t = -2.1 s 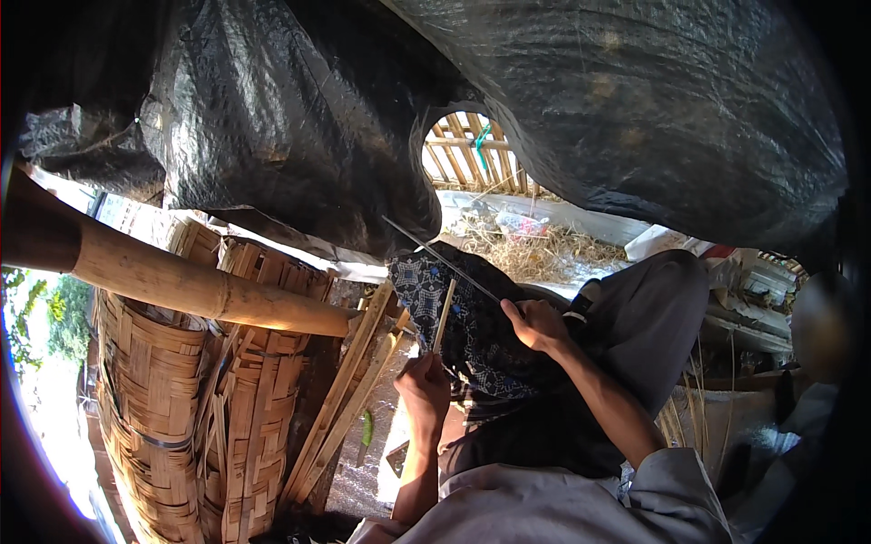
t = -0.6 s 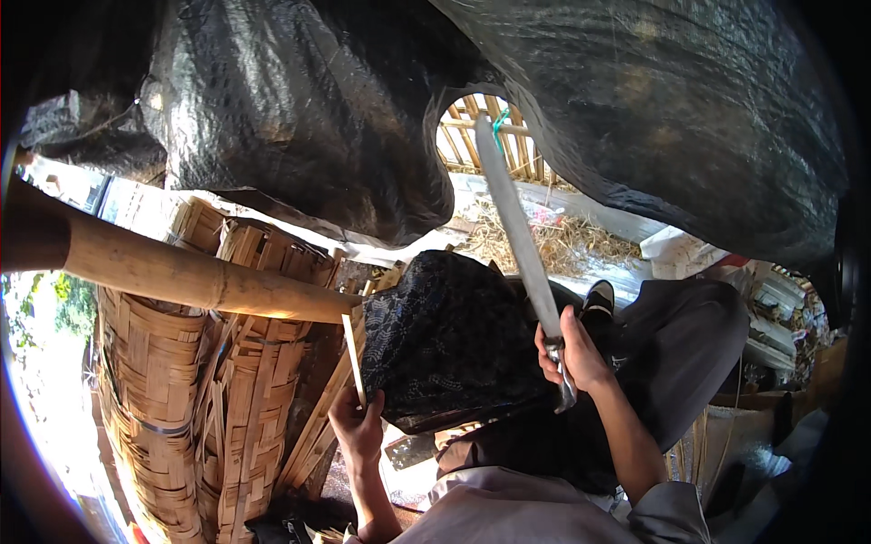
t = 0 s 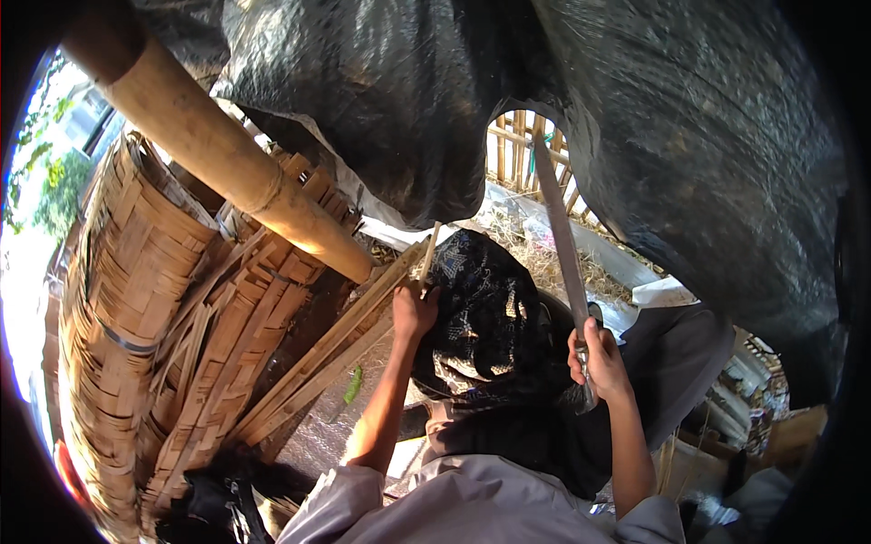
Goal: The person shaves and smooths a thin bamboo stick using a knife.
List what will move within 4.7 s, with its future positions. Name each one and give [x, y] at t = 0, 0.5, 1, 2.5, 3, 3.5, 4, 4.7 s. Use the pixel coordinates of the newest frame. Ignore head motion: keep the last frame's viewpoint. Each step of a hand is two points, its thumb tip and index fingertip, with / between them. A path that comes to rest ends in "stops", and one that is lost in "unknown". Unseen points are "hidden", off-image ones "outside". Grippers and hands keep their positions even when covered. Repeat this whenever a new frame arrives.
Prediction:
long machete knife: [566, 258] [522, 317] [587, 262] [600, 256] [621, 235] [601, 245] [539, 243] [509, 248]
thin bamboo stick: [426, 269] [400, 286] [433, 333] [395, 259] [470, 276] [465, 310] [458, 323] [438, 336]
dark patterned batik cloth: [479, 316] [475, 318] [477, 316] [496, 309] stops
left hand: [430, 287]/[416, 288] [428, 303]/[398, 296] [460, 353]/[425, 335] [415, 267]/[412, 265] [490, 244]/[484, 235] [468, 317]/[468, 316] [456, 335]/[456, 342] [444, 333]/[442, 327]
right hand: [590, 317]/[574, 355] [586, 353]/[609, 357] [622, 291]/[644, 292] [636, 289]/[663, 278] [644, 270]/[669, 280] [634, 281]/[661, 279] [566, 337]/[577, 340] [562, 343]/[577, 308]

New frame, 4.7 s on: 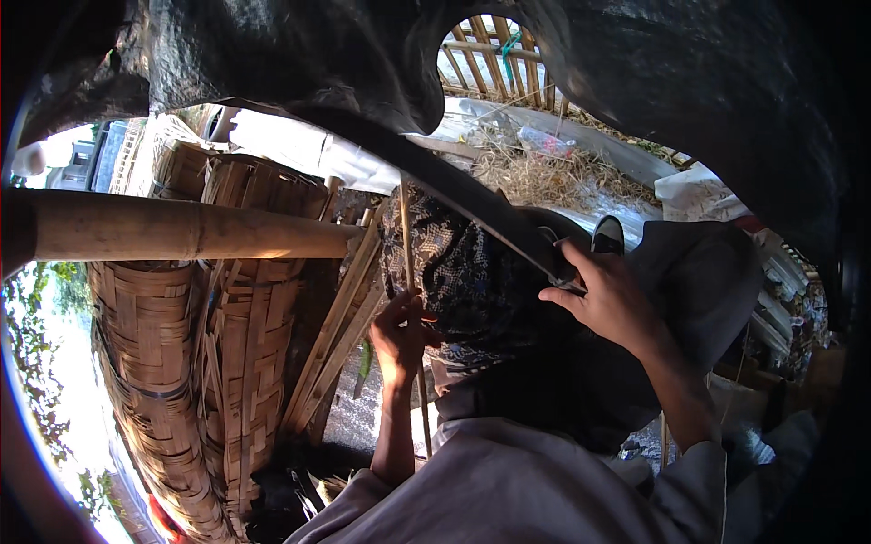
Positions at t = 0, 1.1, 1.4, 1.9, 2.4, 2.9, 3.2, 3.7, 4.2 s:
long machete knife: [456, 190] [531, 170] [484, 224] [464, 217] [442, 270] [518, 146] [493, 172] [477, 198] [461, 264]
thin bamboo stick: [412, 302] [435, 309] [416, 297] [407, 288] [438, 286] [451, 309] [431, 282] [447, 283] [443, 281]
left hand: [416, 299]/[417, 289] [431, 339]/[443, 338] [419, 318]/[435, 331] [409, 309]/[418, 337] [434, 299]/[436, 332] [441, 333]/[446, 368] [428, 289]/[437, 331] [445, 304]/[454, 326] [441, 298]/[463, 300]
right hand: [546, 297]/[561, 248] [552, 209]/[586, 216] [534, 258]/[566, 256] [536, 260]/[560, 255] [524, 294]/[549, 275] [564, 207]/[585, 220] [565, 244]/[582, 237] [544, 245]/[582, 219] [532, 284]/[572, 258]

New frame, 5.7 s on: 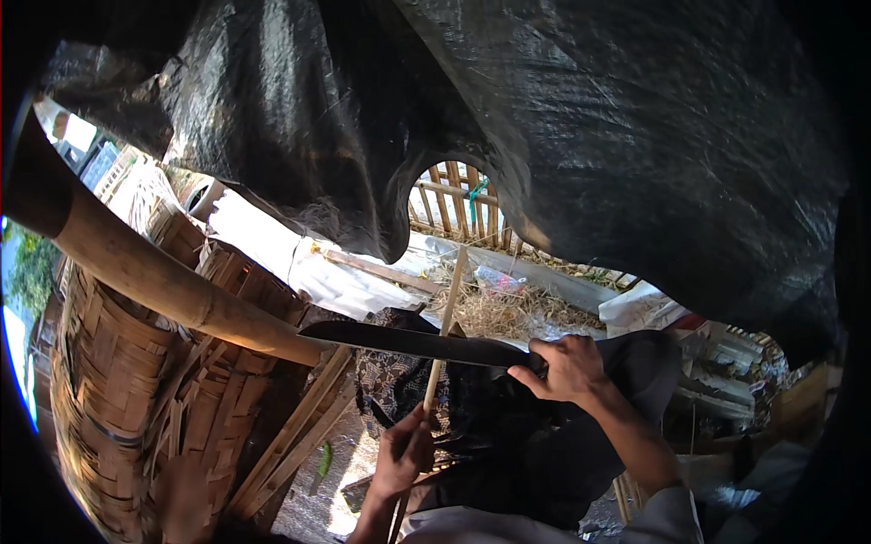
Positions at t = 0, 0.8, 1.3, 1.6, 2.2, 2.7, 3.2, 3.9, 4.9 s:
long machete knife: [449, 348] [445, 343] [455, 262] [456, 298] [445, 327] [427, 344] [447, 292] [447, 314] [467, 254]
thin bamboo stick: [431, 388] [471, 351] [453, 342] [467, 336] [469, 347] [470, 357] [457, 340] [454, 340] [446, 345]
left hand: [428, 429]/[433, 407] [473, 361]/[484, 359] [462, 356]/[462, 347] [469, 360]/[476, 348] [462, 353]/[473, 346] [465, 354]/[470, 351] [456, 351]/[463, 341] [449, 347]/[458, 340] [450, 354]/[457, 348]
right hand: [512, 372]/[534, 350] [520, 339]/[543, 311] [522, 280]/[547, 260] [532, 305]/[555, 282] [508, 346]/[524, 306] [492, 348]/[496, 313] [493, 317]/[516, 297] [498, 331]/[522, 319] [501, 283]/[529, 283]

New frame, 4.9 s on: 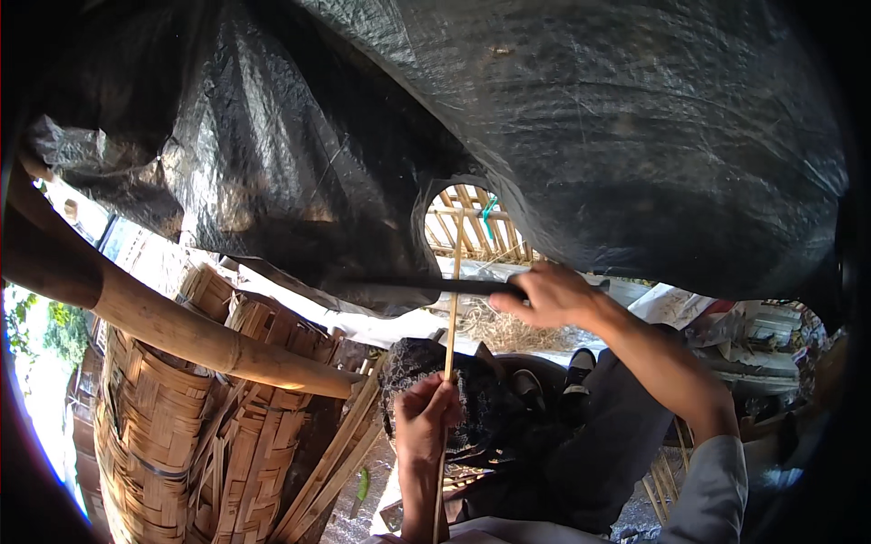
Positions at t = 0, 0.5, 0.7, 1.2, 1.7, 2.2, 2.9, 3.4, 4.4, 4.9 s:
long machete knife: [463, 287] [452, 367] [453, 330] [466, 351] [466, 277] [495, 215] [480, 320] [473, 388] [459, 372] [463, 368]
thin bamboo stick: [448, 374] [455, 376] [447, 357] [469, 368] [469, 366] [477, 369] [483, 378] [468, 374] [447, 358] [447, 355]
left hand: [452, 382]/[458, 376] [452, 372]/[466, 377] [447, 367]/[464, 373] [468, 371]/[481, 377] [469, 374]/[479, 375] [476, 384]/[487, 386] [481, 400]/[492, 379] [459, 393]/[467, 393] [443, 381]/[455, 376] [446, 390]/[449, 385]
right hand: [495, 311]/[529, 305] [501, 370]/[521, 337] [498, 332]/[527, 304] [505, 358]/[530, 325] [512, 299]/[542, 308] [536, 249]/[560, 279] [509, 337]/[534, 304] [507, 388]/[539, 351] [508, 367]/[543, 336] [509, 364]/[548, 330]

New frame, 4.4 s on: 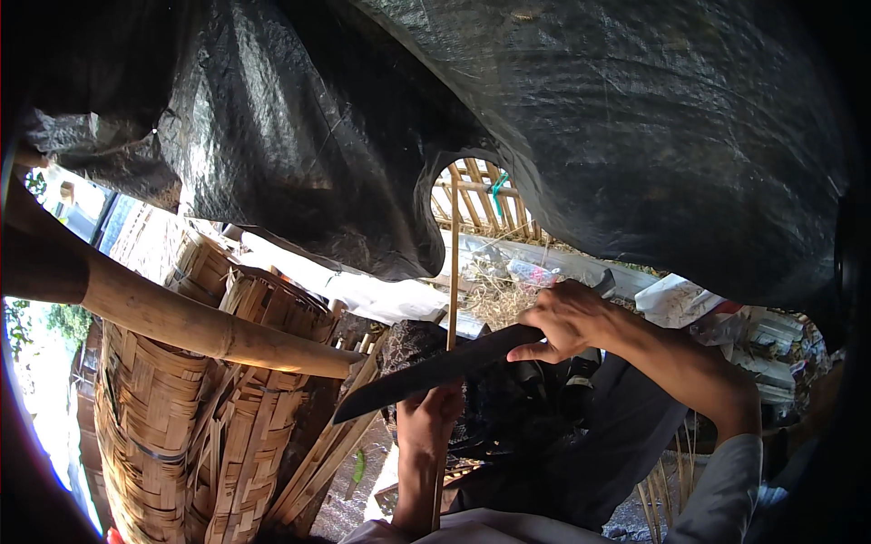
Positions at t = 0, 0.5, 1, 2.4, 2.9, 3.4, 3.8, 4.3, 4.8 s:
long machete knife: [463, 360] [467, 357] [465, 364] [453, 309] [498, 235] [535, 217] [520, 187] [465, 309] [525, 179]
thin bamboo stick: [450, 347] [451, 342] [458, 345] [441, 346] [452, 345] [437, 346] [451, 343] [473, 335] [488, 335]
left hand: [446, 371]/[458, 366] [448, 381]/[451, 375] [457, 379]/[457, 379] [444, 377]/[434, 366] [452, 376]/[459, 377] [437, 361]/[447, 356] [441, 322]/[462, 340] [472, 297]/[480, 313] [486, 319]/[498, 339]
right hand: [514, 359]/[552, 325] [516, 357]/[559, 321] [509, 376]/[552, 340] [498, 321]/[538, 291] [528, 252]/[564, 251] [553, 239]/[586, 241] [562, 226]/[581, 238] [517, 316]/[544, 282] [560, 208]/[587, 244]

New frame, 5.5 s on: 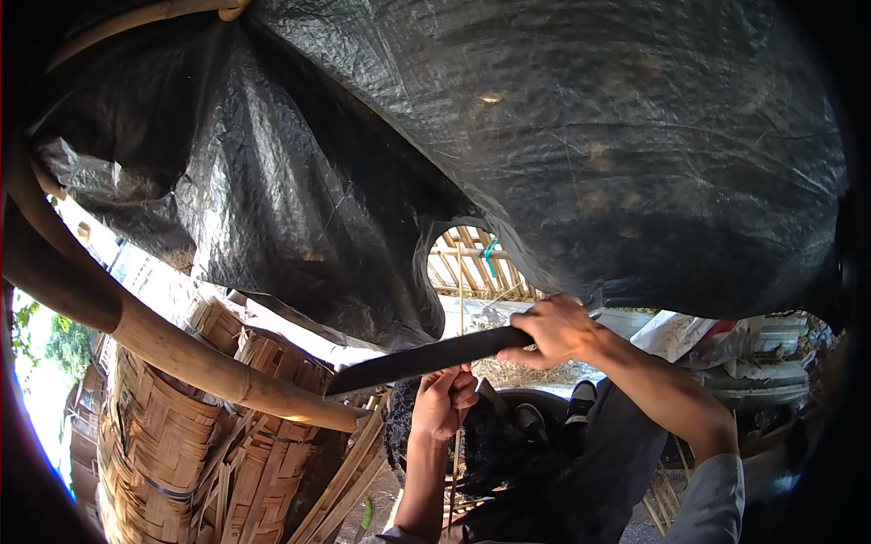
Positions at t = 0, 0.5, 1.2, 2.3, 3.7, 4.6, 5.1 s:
long machete knife: [456, 351] [510, 221] [452, 385] [468, 273] [464, 349] [566, 327] [537, 286]
thin bamboo stick: [459, 381] [468, 389] [459, 401] [444, 390] [461, 384] [456, 421] [455, 403]
left hand: [455, 360]/[464, 369] [465, 387]/[479, 394] [456, 374]/[467, 379] [441, 374]/[450, 374] [461, 386]/[463, 384] [453, 423]/[459, 417] [456, 405]/[461, 394]
right hand: [503, 359]/[522, 327] [542, 260]/[566, 288] [498, 389]/[520, 354] [513, 300]/[533, 307] [498, 351]/[536, 339] [585, 326]/[618, 324] [554, 298]/[582, 297]

